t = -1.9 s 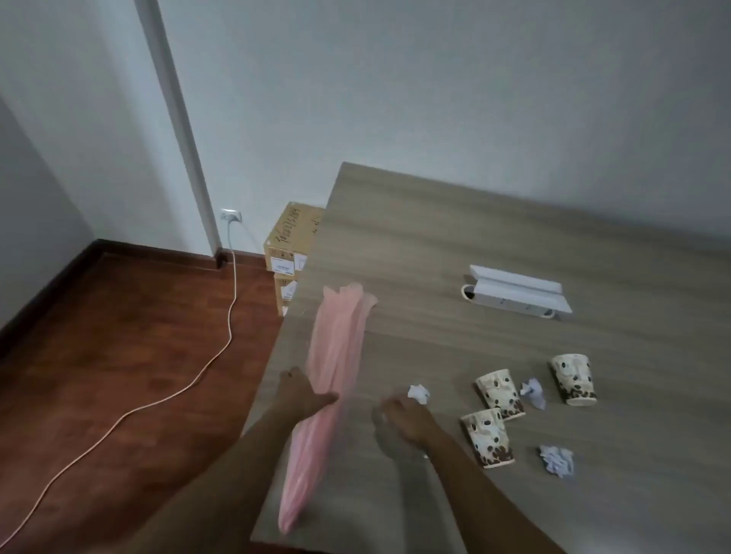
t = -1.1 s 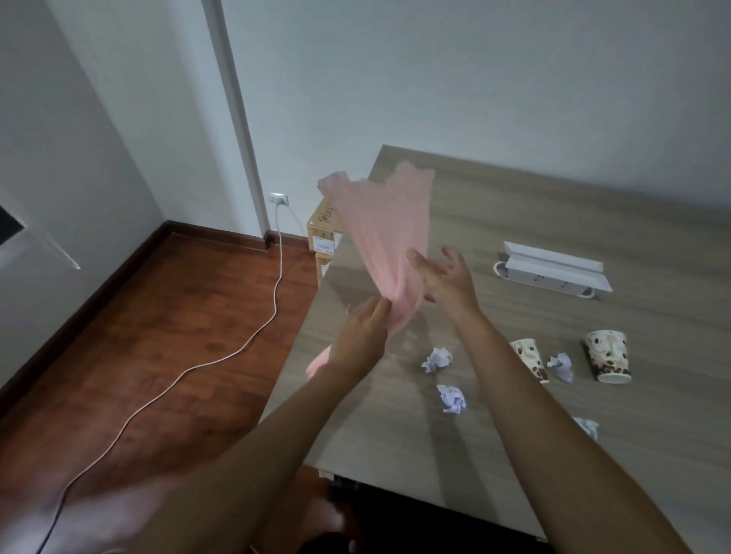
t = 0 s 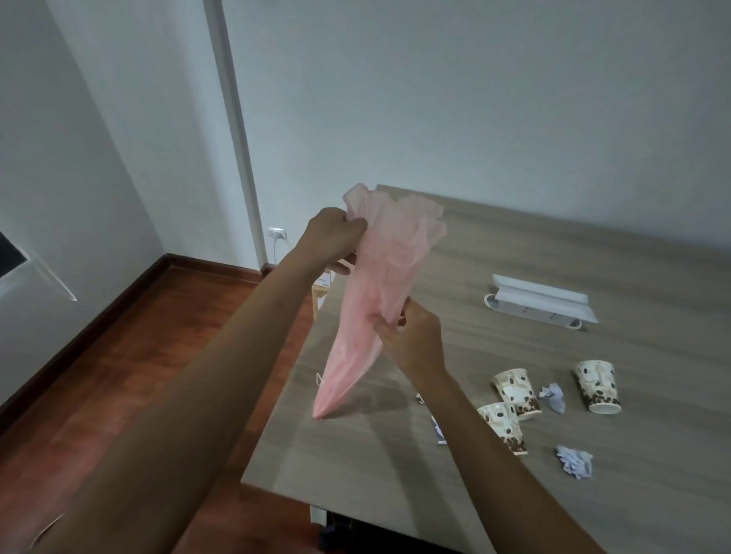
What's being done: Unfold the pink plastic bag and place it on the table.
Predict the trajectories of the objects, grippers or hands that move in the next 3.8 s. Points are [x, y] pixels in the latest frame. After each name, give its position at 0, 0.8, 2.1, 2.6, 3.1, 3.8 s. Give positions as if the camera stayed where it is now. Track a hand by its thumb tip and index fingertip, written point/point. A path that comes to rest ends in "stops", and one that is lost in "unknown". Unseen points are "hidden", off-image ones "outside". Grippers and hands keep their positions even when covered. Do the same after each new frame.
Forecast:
pink plastic bag: [375, 286] [396, 274] [385, 324] [383, 318] [381, 313] [374, 357]
left hand: [358, 224]/[362, 239] [362, 247]/[317, 165] [287, 270]/[302, 254] unknown
right hand: [365, 314]/[382, 310] [445, 277]/[447, 261] [494, 311]/[478, 305] unknown

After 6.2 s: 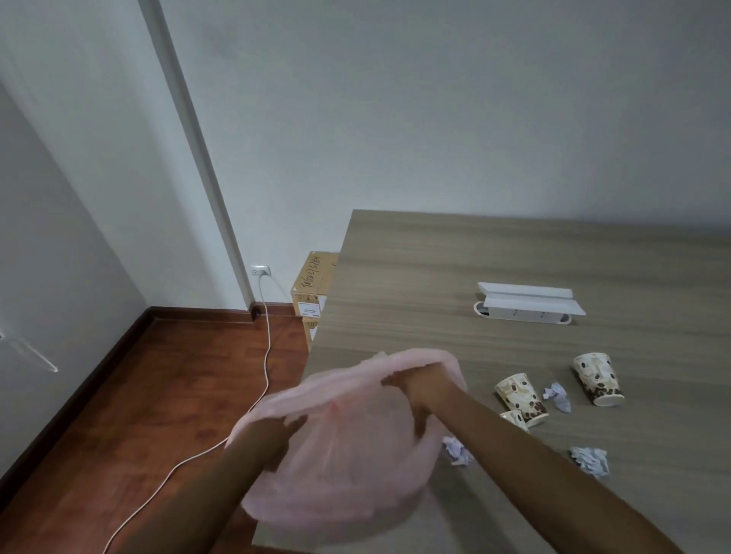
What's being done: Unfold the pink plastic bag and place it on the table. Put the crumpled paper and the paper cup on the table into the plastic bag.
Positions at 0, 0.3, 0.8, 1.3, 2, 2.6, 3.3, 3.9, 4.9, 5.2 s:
pink plastic bag: [348, 440] [356, 440] [357, 446] [346, 450] [335, 433] [341, 441] [346, 453] [371, 453] [365, 445] [390, 440]
crumpled white paper: [457, 451] [457, 451] [457, 451] [457, 451] [457, 451] [452, 455] [448, 458] [376, 402] [385, 496] [385, 496]
crumpled white paper: [440, 409] [440, 409] [440, 409] [440, 409] [440, 409] [440, 409] [440, 409] hidden [451, 393] [438, 373]
left hand: [272, 468]/[306, 407] [298, 466]/[327, 407] [364, 376]/[330, 345] [359, 388]/[352, 385] [335, 364]/[308, 349] [341, 382]/[353, 352] [302, 387]/[301, 382] [321, 390]/[318, 390] [305, 400]/[298, 400] [349, 388]/[343, 392]
right hand: [391, 426]/[383, 376] [401, 418]/[383, 385] [394, 521]/[392, 490] [345, 539]/[348, 517] [386, 470]/[378, 464] [420, 474]/[409, 468] [452, 465]/[442, 450] [376, 426]/[375, 381] [443, 388]/[444, 383] [437, 372]/[445, 355]

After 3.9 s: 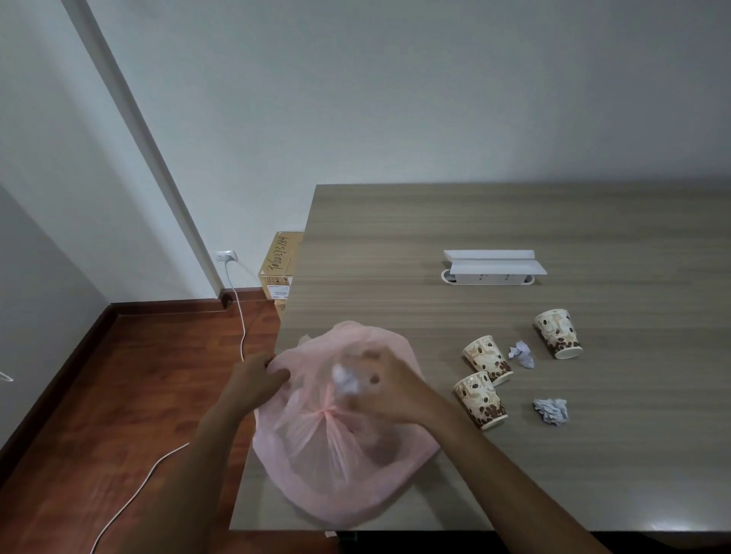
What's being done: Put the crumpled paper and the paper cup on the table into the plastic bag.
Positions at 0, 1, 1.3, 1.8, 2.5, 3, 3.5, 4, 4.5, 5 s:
pink plastic bag: [340, 428] [335, 421] [358, 414] [405, 406] [444, 406] [453, 394] [455, 397] [447, 395] [450, 395] [476, 371]
coffee-bean print paper cup: [481, 400] [481, 400] [481, 400] [481, 400] [537, 363] [567, 394] stops
coffee-bean print paper cup: [488, 359] [488, 359] [488, 359] [488, 359] [488, 359] [488, 359] [497, 351] [492, 328] [523, 364] [523, 364]
crumpled white paper: [346, 378] [532, 428] stops
crumpled white paper: hidden [423, 361] [408, 343] [423, 432] stops
left hand: [284, 372]/[283, 373] [269, 384]/[263, 385] [313, 368]/[309, 372] [351, 375]/[352, 379] [397, 394]/[392, 401] [410, 382]/[402, 397] [414, 382]/[410, 394] [399, 379]/[395, 392] [405, 373]/[403, 385] [388, 363]/[376, 376]
right hand: [338, 403]/[337, 358] [410, 358]/[411, 352] [398, 343]/[404, 326] [504, 353]/[506, 353] [519, 376]/[523, 389] [479, 381]/[471, 379] [505, 370]/[509, 340] [494, 353]/[504, 320] [506, 391]/[506, 371] [547, 312]/[552, 317]

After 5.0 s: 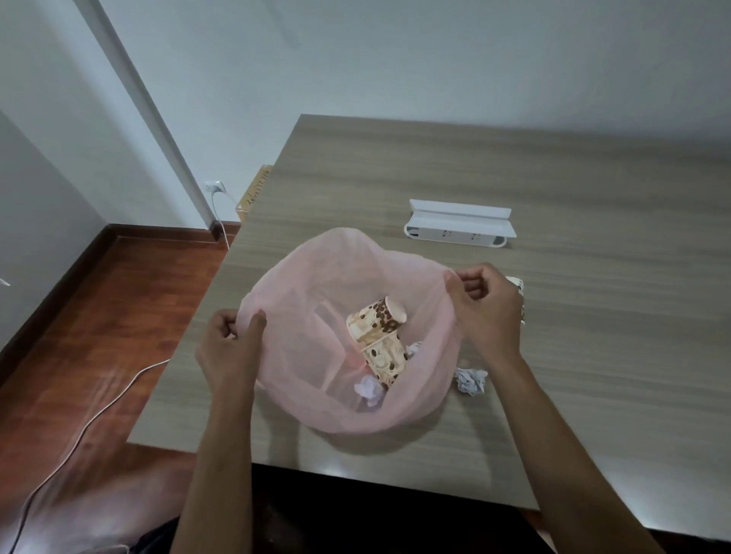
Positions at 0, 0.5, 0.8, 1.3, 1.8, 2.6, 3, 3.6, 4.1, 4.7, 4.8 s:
pink plastic bag: [352, 331] [356, 348] [361, 362] [363, 358] [364, 360] [376, 366] [377, 365] [382, 362] [396, 362] stops
coffee-bean print paper cup: [517, 297] [517, 297] [517, 297] [517, 297] [517, 297] [517, 297] [517, 297] [517, 297] [506, 298] [470, 262] [438, 281]
crumpled white paper: [471, 382] [471, 382] [466, 377] [494, 336] [397, 388] stops
crumpled white paper: [466, 317] [466, 317] [466, 317] [466, 317] [466, 317] [457, 328] [450, 291] hidden hidden hidden hidden
left hand: [258, 311]/[247, 322] [274, 329]/[268, 330] [275, 329]/[269, 330] [277, 329]/[274, 332] [285, 332]/[282, 331] [303, 336]/[300, 337] [307, 336]/[305, 336] [325, 333]/[323, 338] [356, 325]/[356, 331] [337, 324]/[339, 328] [334, 322]/[336, 327]
right hand: [448, 277]/[452, 283] [457, 303]/[451, 315] [468, 366]/[468, 361] [495, 334]/[499, 324] [372, 341]/[371, 329] [457, 336]/[452, 327] [441, 286]/[444, 281] [396, 315]/[398, 310] [491, 314]/[518, 307] [480, 279]/[488, 278] [456, 297]/[466, 284]

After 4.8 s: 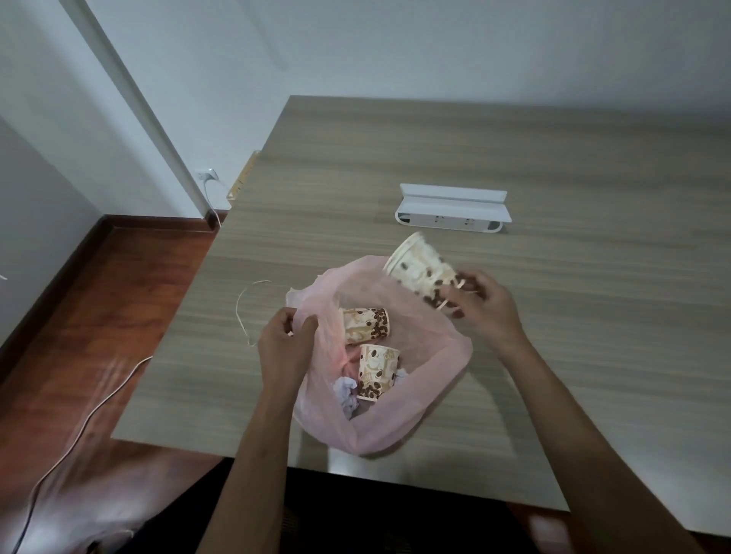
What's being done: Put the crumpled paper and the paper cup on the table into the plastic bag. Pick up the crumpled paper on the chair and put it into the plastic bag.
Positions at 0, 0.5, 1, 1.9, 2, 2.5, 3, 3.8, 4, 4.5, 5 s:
pink plastic bag: [377, 354] [368, 352] [399, 318] [428, 338] [428, 338] [428, 338] [428, 338] [428, 338] [428, 338] [428, 338] [425, 331]
coffee-bean print paper cup: [423, 272] [398, 342] stops
black office chair: [388, 517] [388, 517] [388, 517] [388, 517] [388, 517] [357, 548] outside outside outside stops
left hand: [311, 317]/[312, 322] [296, 318]/[295, 322] [285, 294]/[277, 296] [328, 386]/[280, 361] [328, 431]/[290, 405] outside outside outside outside [431, 535]/[403, 530] [405, 542]/[389, 536]
right hand: [440, 289]/[450, 275] [428, 333]/[451, 308] [529, 267]/[524, 257] [557, 358]/[598, 342] [555, 394]/[585, 390] outside outside outside [522, 496]/[516, 483] [519, 356]/[527, 332] [513, 361]/[511, 326]

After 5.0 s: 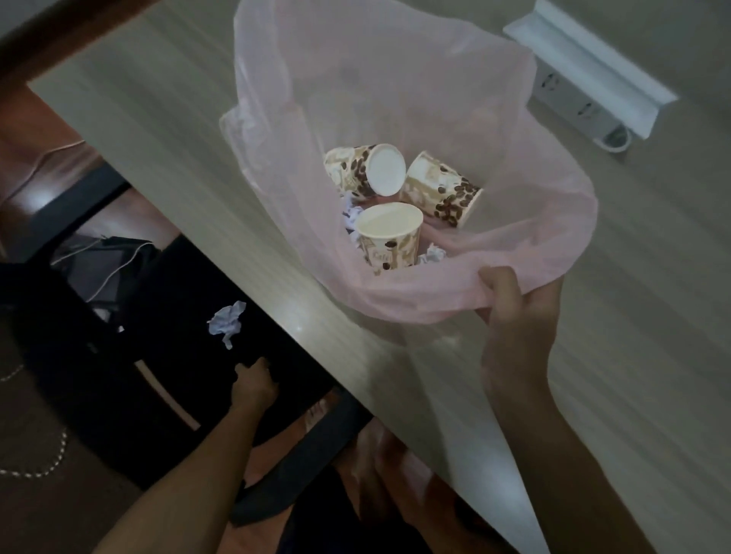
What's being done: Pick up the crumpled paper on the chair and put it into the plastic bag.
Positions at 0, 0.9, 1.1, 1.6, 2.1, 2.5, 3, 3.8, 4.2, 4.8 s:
pink plastic bag: [405, 166] [394, 175] [395, 176] [375, 184] [383, 214] [384, 225] [367, 204] [378, 220] [415, 389] outside
crumpled white paper: hidden [212, 98] [391, 142] [424, 246] stops
crumpled white paper: [226, 321] hidden hidden hidden hidden [252, 350] [164, 193] [438, 187] stops
black office chair: [148, 377] [148, 377] [148, 377] [148, 377] [148, 377] [148, 377] [148, 377] [148, 377] [148, 377] [128, 353]
left hand: [272, 379]/[265, 367] [192, 73]/[125, 48] [403, 176]/[397, 83] [225, 288]/[218, 282] [254, 339]/[249, 317] [255, 357]/[249, 342] [97, 187]/[114, 183] [332, 218]/[358, 202] [124, 308]/[159, 255] outside
right hand: [487, 268]/[525, 234] [477, 310]/[505, 244] [471, 320]/[503, 249] [442, 315]/[475, 256] [440, 353]/[468, 289] [439, 365]/[465, 302] [433, 359]/[452, 283] [421, 332]/[491, 280] [362, 395]/[459, 293] outside

